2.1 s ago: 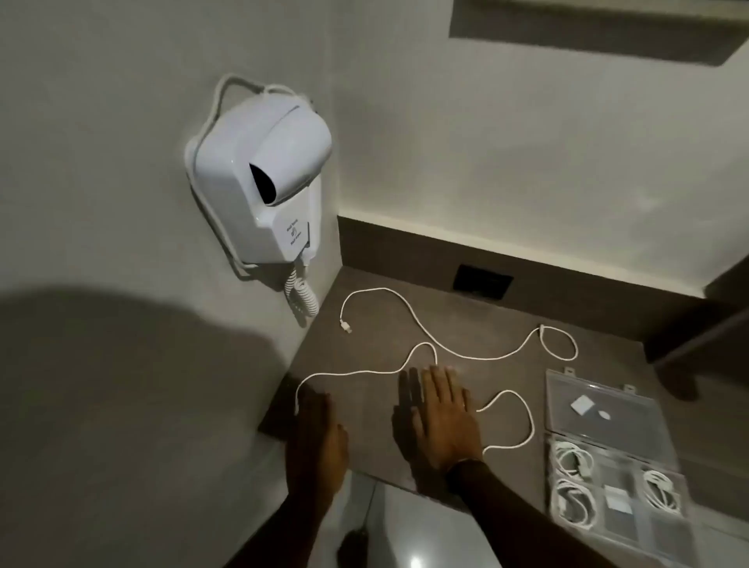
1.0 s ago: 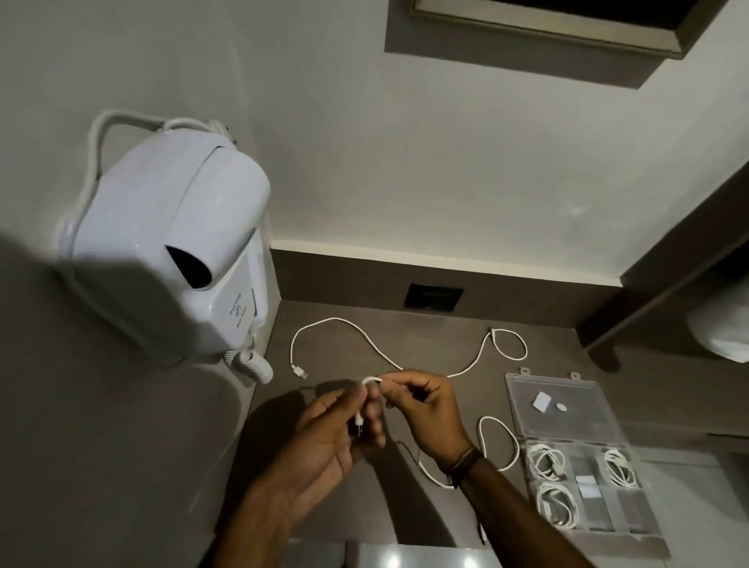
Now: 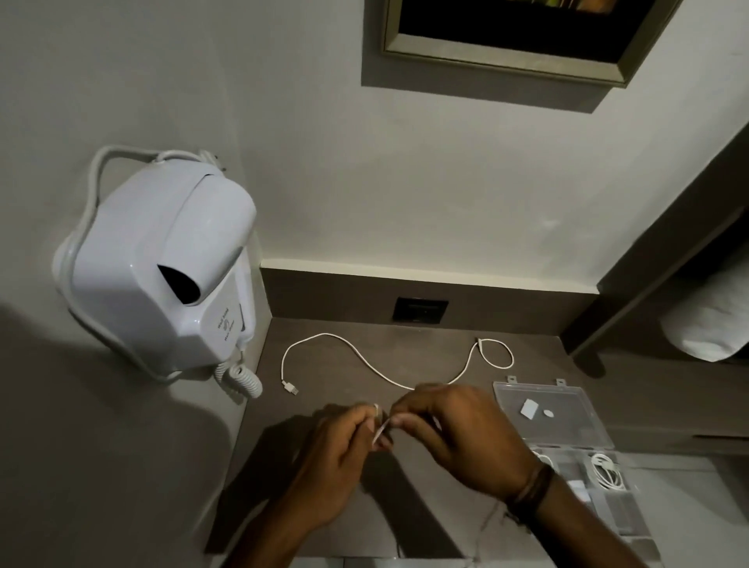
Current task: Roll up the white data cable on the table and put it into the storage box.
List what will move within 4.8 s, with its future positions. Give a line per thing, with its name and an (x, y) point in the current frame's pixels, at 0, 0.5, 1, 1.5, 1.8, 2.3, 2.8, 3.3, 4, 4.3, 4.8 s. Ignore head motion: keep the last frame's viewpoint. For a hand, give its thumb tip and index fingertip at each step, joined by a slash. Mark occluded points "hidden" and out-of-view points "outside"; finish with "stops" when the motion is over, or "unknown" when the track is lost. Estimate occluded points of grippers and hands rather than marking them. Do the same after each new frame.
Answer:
white data cable: (380, 429) (359, 411) (373, 412) (410, 449) (380, 418) (403, 437) (376, 414) (378, 421) (391, 451) (394, 448) (416, 453)
left hand: (376, 417)/(385, 430) (352, 389)/(371, 386) (365, 397)/(386, 392) (408, 436)/(430, 455) (375, 414)/(395, 419) (390, 421)/(416, 423) (355, 398)/(375, 392) (361, 406)/(380, 403) (381, 435)/(400, 434) (389, 436)/(409, 433) (418, 447)/(423, 443)
right hand: (388, 414)/(384, 419) (382, 462)/(380, 479) (394, 438)/(396, 466) (424, 415)/(421, 414) (408, 480)/(380, 472) (421, 434)/(406, 429) (405, 451)/(400, 426) (401, 472)/(390, 463) (401, 458)/(401, 445) (393, 464)/(389, 446) (411, 455)/(413, 449)

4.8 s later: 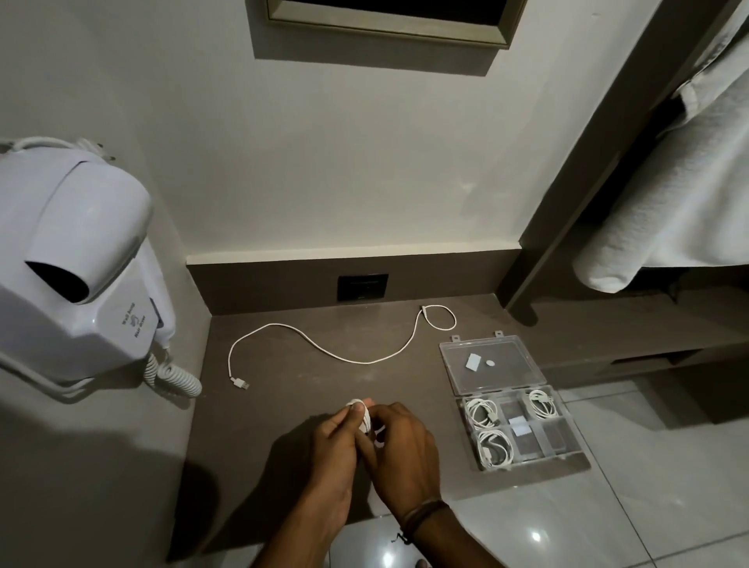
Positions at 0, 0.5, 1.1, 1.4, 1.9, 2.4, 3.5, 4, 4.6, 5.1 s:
white data cable: (363, 417) (381, 422) (442, 435) (495, 434) (532, 431) (537, 430) (543, 446) (536, 441) stops
left hand: (363, 411)/(368, 407) (384, 416)/(383, 412) (427, 418)/(425, 407) (512, 464)/(505, 419) (527, 425)/(525, 421) (530, 425)/(539, 419) (548, 446)/(542, 430) (530, 441)/(525, 424) (526, 440)/(504, 427) (537, 440)/(526, 430)
right hand: (354, 418)/(358, 414) (370, 426)/(373, 429) (440, 426)/(431, 434) (490, 428)/(482, 435) (543, 421)/(522, 428) (547, 435)/(532, 434) (556, 442)/(556, 440) (546, 428)/(541, 428) (543, 443)/(552, 435) (545, 439)/(543, 434)

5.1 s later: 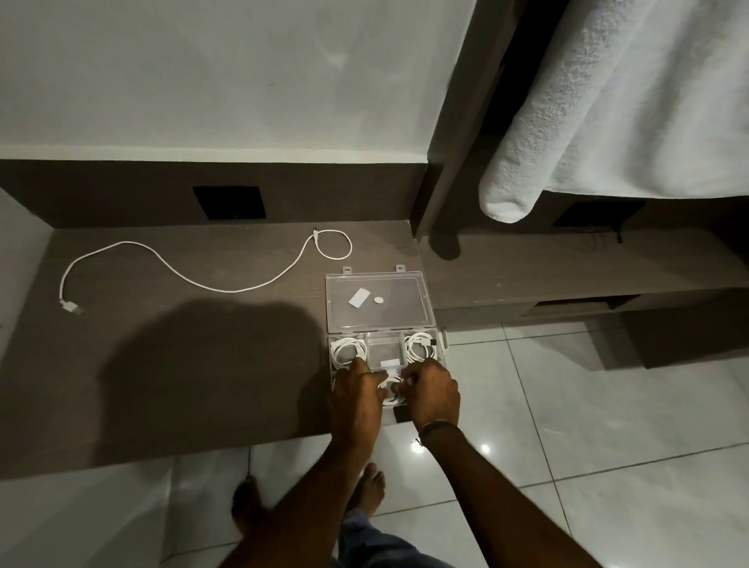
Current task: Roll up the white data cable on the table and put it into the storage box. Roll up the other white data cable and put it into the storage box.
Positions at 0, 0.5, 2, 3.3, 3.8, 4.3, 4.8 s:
white data cable: (391, 389) (390, 387) (373, 373) stops
white data cable: (212, 289) (212, 289) (212, 289) (226, 349) (107, 302) (120, 301) (145, 328)
left hand: (389, 384)/(381, 374) (382, 390)/(379, 374) (220, 344)/(218, 339) (3, 292)/(35, 287) outside outside outside/(32, 316)
right hand: (402, 383)/(402, 378) (405, 379)/(409, 375) (284, 331)/(275, 323) (23, 265)/(52, 307) (10, 296)/(7, 323) (48, 262)/(18, 273) (63, 264)/(33, 261)

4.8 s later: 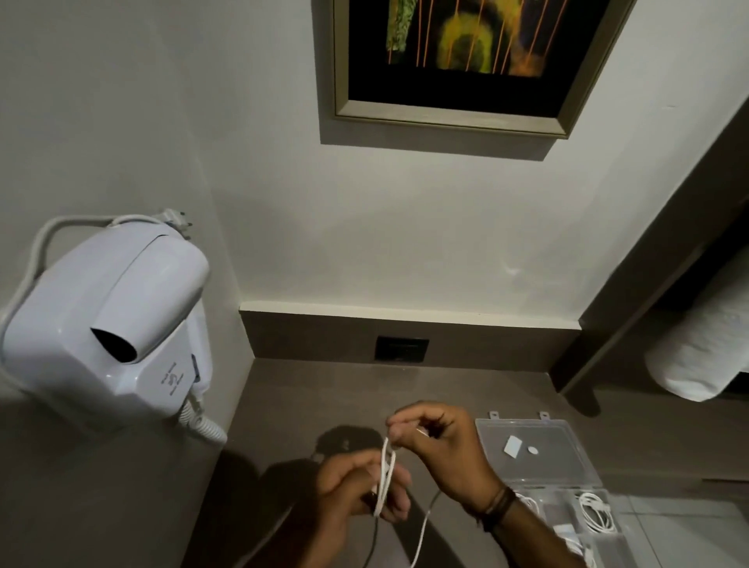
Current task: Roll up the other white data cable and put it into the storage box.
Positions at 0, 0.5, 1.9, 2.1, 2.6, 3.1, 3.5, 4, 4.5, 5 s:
white data cable: (385, 478) (391, 483) (384, 483) (380, 475) (385, 485) (398, 493) (397, 514) (405, 523) (418, 515) (406, 523)
left hand: (387, 465)/(409, 481) (383, 473)/(399, 475) (378, 466)/(380, 490) (365, 453)/(372, 475) (373, 469)/(391, 496) (396, 499)/(408, 514) (391, 521)/(396, 546) (388, 503)/(399, 502) (404, 498)/(410, 485) (393, 498)/(399, 491)
right hand: (391, 428)/(384, 427) (396, 445)/(388, 444) (386, 453)/(381, 460) (390, 456)/(369, 455) (390, 487)/(375, 466) (402, 503)/(394, 480) (400, 527)/(394, 504) (415, 526)/(407, 507) (425, 520)/(441, 503) (411, 524)/(409, 496)

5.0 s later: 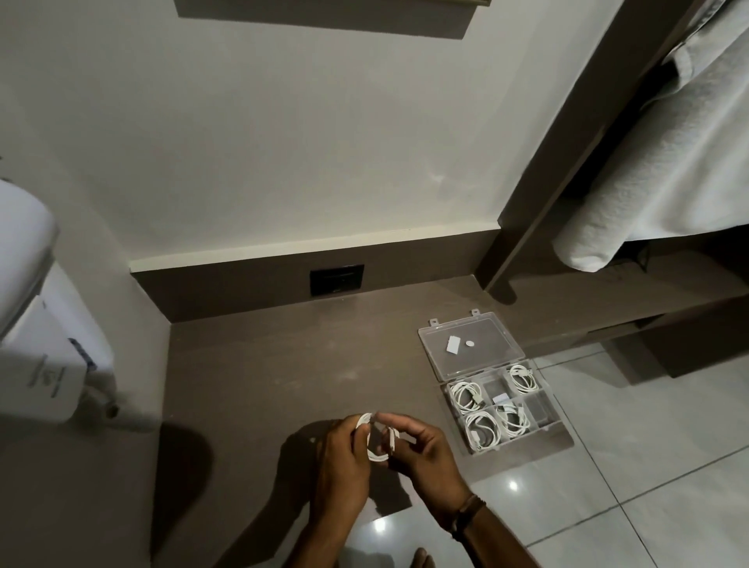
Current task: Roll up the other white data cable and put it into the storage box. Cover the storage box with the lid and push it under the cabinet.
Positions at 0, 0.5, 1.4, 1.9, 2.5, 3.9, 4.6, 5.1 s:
white data cable: (376, 438) (460, 446) (547, 399) (553, 405) (550, 404) (534, 406) stops
left hand: (360, 421)/(364, 412) (449, 440)/(465, 434) (544, 403)/(541, 389) (544, 390)/(548, 395) (537, 384)/(542, 384) (438, 353)/(452, 358) (489, 419)/(487, 408) (496, 444)/(495, 425)
right hand: (382, 438)/(375, 415) (470, 428)/(454, 437) (560, 395)/(562, 395) (556, 404)/(565, 403) (557, 404)/(568, 395) (520, 335)/(519, 337) (545, 412)/(532, 396) (545, 431)/(524, 401)

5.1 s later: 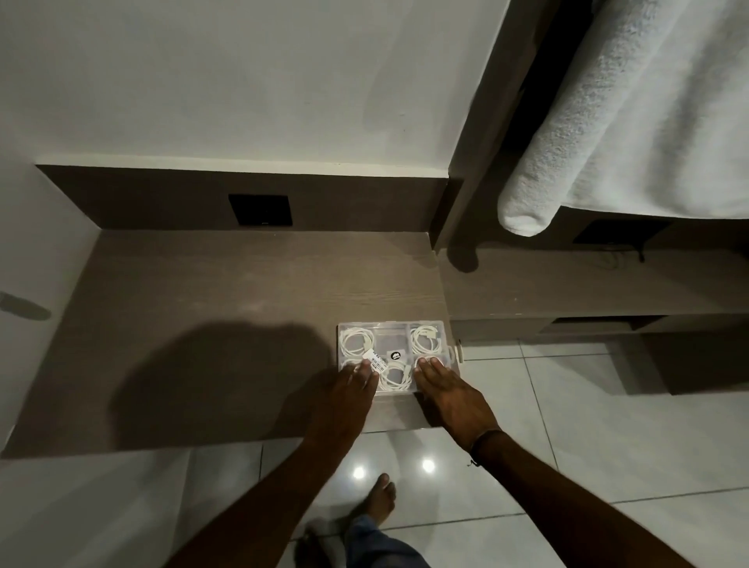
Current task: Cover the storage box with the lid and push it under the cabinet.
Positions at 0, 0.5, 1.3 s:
white data cable: (396, 376) (396, 376) (384, 272)
white data cable: (429, 374) (429, 374) (412, 266)
clear plastic storage box with hinged lid: (393, 357) (393, 359) (383, 256)
left hand: (359, 398)/(371, 381) (357, 416)/(366, 388) (353, 289)/(358, 283)
right hand: (429, 399)/(418, 365) (430, 402)/(417, 365) (404, 282)/(404, 261)

